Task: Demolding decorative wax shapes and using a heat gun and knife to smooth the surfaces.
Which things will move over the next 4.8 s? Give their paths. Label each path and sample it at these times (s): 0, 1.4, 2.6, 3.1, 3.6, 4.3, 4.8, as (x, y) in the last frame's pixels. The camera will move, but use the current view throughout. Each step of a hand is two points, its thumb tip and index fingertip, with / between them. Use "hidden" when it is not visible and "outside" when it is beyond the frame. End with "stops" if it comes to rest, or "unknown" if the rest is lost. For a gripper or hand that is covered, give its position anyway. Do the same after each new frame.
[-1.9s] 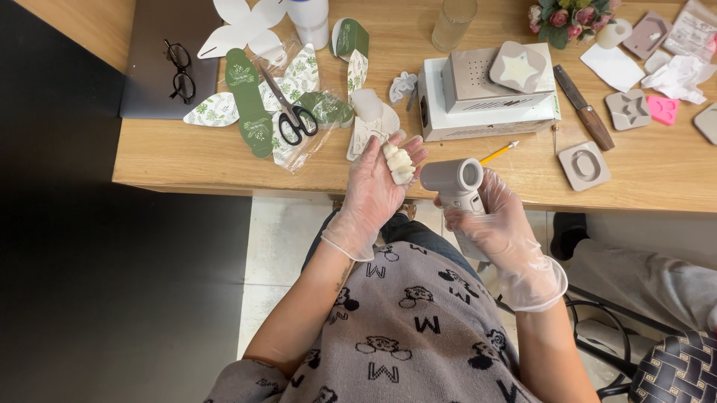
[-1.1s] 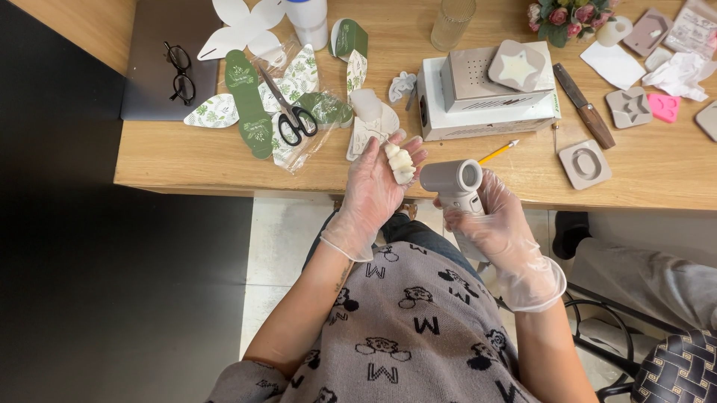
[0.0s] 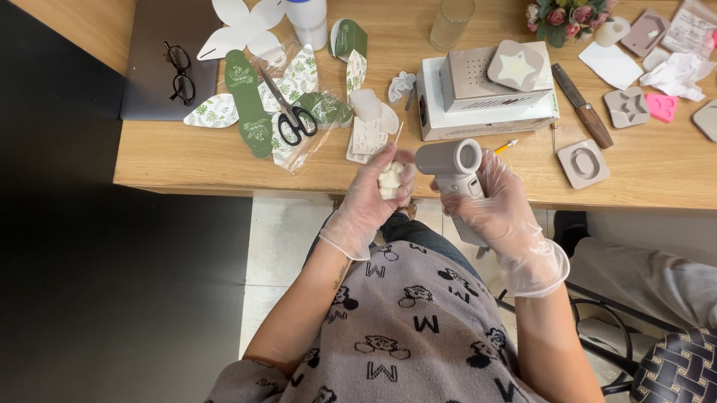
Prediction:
white bubble-shaped wax candle: (390, 180) (463, 66) (474, 35) (486, 27) (549, 30) stops
gray handheld heat gun: (455, 171) (521, 138) (526, 121) (521, 122) (510, 91) (543, 85) (570, 88)
left hand: (392, 146)/(412, 153) (461, 60)/(450, 64) (452, 68)/(442, 50) (443, 59)/(430, 43) (454, 76)/(458, 61) (482, 97)/(477, 73) (505, 114)/(494, 93)
right hand: (442, 203)/(449, 158) (505, 160)/(514, 131) (510, 140)/(516, 116) (507, 141)/(514, 116) (490, 107)/(513, 83) (527, 99)/(534, 83) (561, 110)/(562, 90)

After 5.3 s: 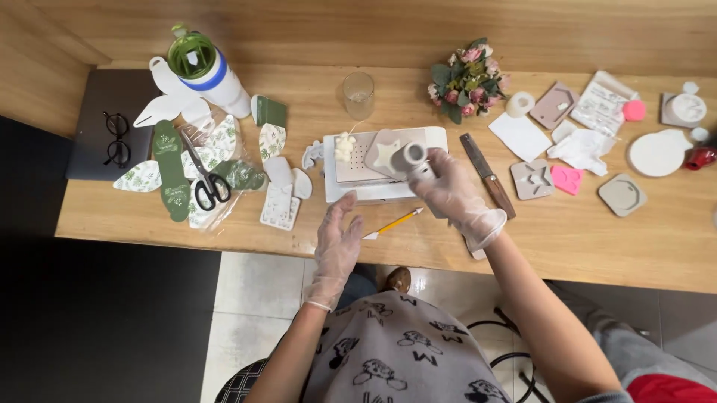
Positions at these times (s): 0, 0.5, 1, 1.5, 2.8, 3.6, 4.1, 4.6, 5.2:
gray handheld heat gun: (413, 163) (422, 167) (447, 199) (429, 166) hidden hidden hidden hidden (419, 171)
square silicone mold with wax star: (384, 153) (384, 153) (381, 167) (381, 169) (390, 160) (391, 167) (388, 168) (398, 164) (380, 175)
left hand: (364, 218)/(357, 196) (361, 197)/(360, 170) (374, 166)/(385, 133) (369, 195)/(384, 141) (375, 159)/(377, 113) (396, 183)/(382, 138) (398, 183)/(381, 134) (364, 150)/(379, 131) (357, 156)/(375, 159)
right hand: (410, 188)/(414, 156) (418, 192)/(422, 163) (435, 196)/(441, 200) (414, 181)/(439, 168) (428, 157)/(428, 154) (422, 174)/(427, 175) (420, 173)/(424, 177) (439, 162)/(434, 163) (501, 153)/(504, 154)

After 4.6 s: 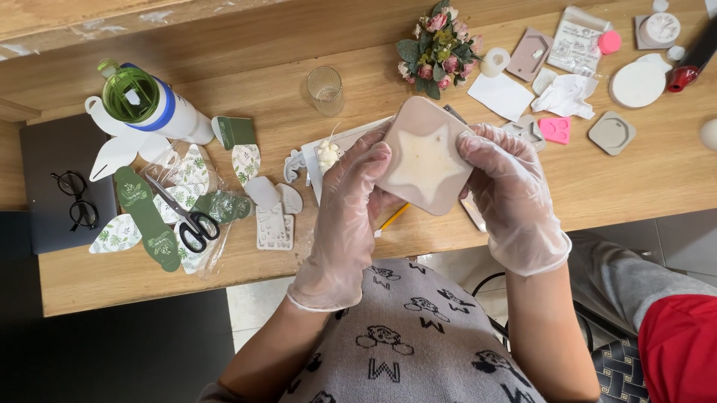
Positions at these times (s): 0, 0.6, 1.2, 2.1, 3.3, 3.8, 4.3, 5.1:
gray handheld heat gun: hidden (435, 152) (435, 152) (426, 138) (362, 131) stops
square silicone mold with wax star: (423, 156) (394, 165) (357, 169) (282, 189) (390, 161) (428, 157) (417, 161) (337, 157)
left hand: (392, 151)/(396, 121) (366, 150)/(383, 146) (362, 172)/(348, 164) (275, 185)/(271, 187) (361, 182)/(359, 155) (393, 175)/(404, 134) (361, 155)/(397, 115) (290, 157)/(308, 144)
right hand: (468, 145)/(460, 146) (514, 115)/(515, 115) (455, 164)/(452, 148) (418, 164)/(433, 131) (450, 161)/(435, 124) (501, 188)/(465, 130) (457, 199)/(445, 130) (438, 174)/(464, 112)

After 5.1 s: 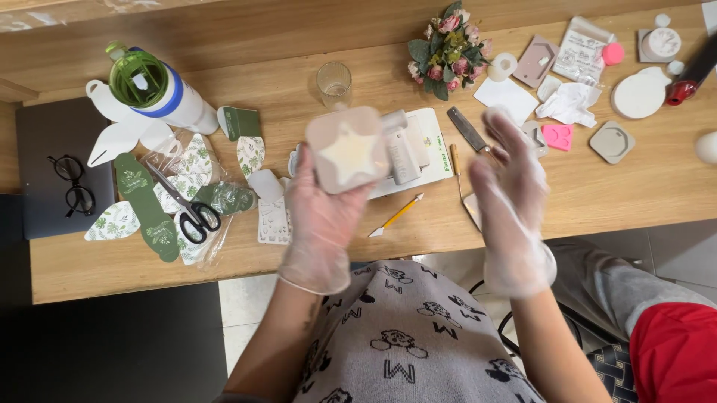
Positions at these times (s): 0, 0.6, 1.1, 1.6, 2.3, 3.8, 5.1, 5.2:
gray handheld heat gun: (400, 146) (419, 128) (436, 157) (439, 161) (474, 179) (408, 280) (401, 277) (417, 284)
square silicone mold with wax star: (348, 150) (342, 165) (380, 154) (388, 152) (404, 126) (360, 253) stops
left hand: (302, 147)/(319, 136) (302, 159)/(321, 150) (345, 141)/(360, 136) (355, 137)/(368, 133) (371, 107)/(385, 106) (340, 250)/(353, 233) (345, 241)/(352, 226) (344, 243)/(352, 227)
right hand: (453, 169)/(481, 109) (401, 158)/(428, 127) (437, 173)/(449, 151) (431, 183)/(450, 151) (449, 205)/(466, 186) (396, 313)/(405, 282) (389, 309)/(400, 278) (401, 313)/(415, 280)

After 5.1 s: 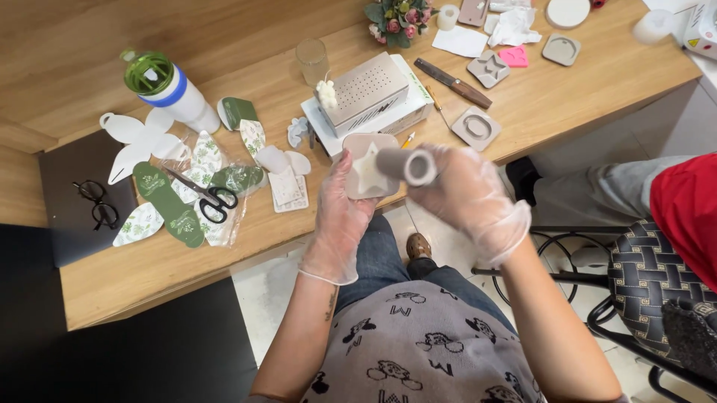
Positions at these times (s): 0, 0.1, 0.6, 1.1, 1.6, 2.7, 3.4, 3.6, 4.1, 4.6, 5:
gray handheld heat gun: (409, 167) (426, 168) (405, 170) (412, 179) (422, 160) (436, 152) (440, 153) (437, 157) (435, 157) (434, 164) (435, 163)
left hand: (346, 148)/(350, 144) (345, 149)/(350, 144) (333, 145)/(338, 138) (332, 143)/(336, 137) (335, 145)/(338, 139) (351, 145)/(358, 138) (338, 147)/(357, 140) (340, 144)/(367, 143) (346, 145)/(378, 151) stops
right hand: (406, 199)/(408, 170) (419, 199)/(423, 169) (405, 199)/(405, 175) (411, 198)/(412, 173) (416, 193)/(421, 167) (423, 189)/(433, 164) (423, 190)/(431, 163) (419, 193)/(425, 165) (420, 196)/(421, 167) (428, 200)/(430, 180) (430, 198)/(431, 178)

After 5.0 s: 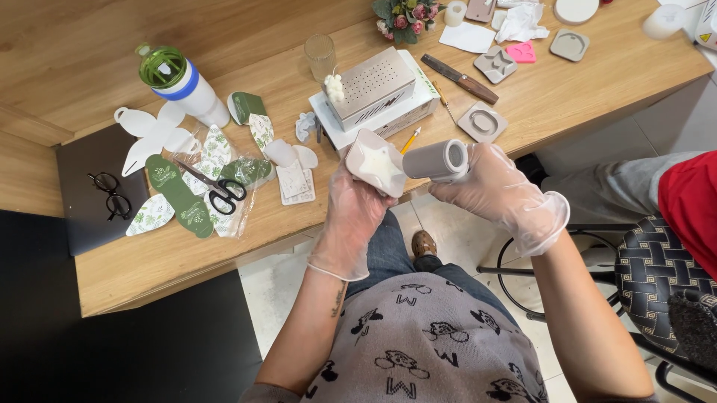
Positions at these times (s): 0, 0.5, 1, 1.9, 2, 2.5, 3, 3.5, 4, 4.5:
gray handheld heat gun: (438, 161) (440, 162) (435, 165) (415, 158) (413, 158) (403, 146) (414, 136) (414, 156) (410, 141) (399, 151)
right hand: (433, 196)/(434, 176) (433, 196)/(434, 175) (429, 201)/(427, 180) (416, 196)/(415, 174) (413, 196)/(414, 175) (410, 185)/(413, 165) (420, 175)/(433, 162) (421, 193)/(429, 178) (419, 180)/(430, 164) (404, 189)/(417, 173)

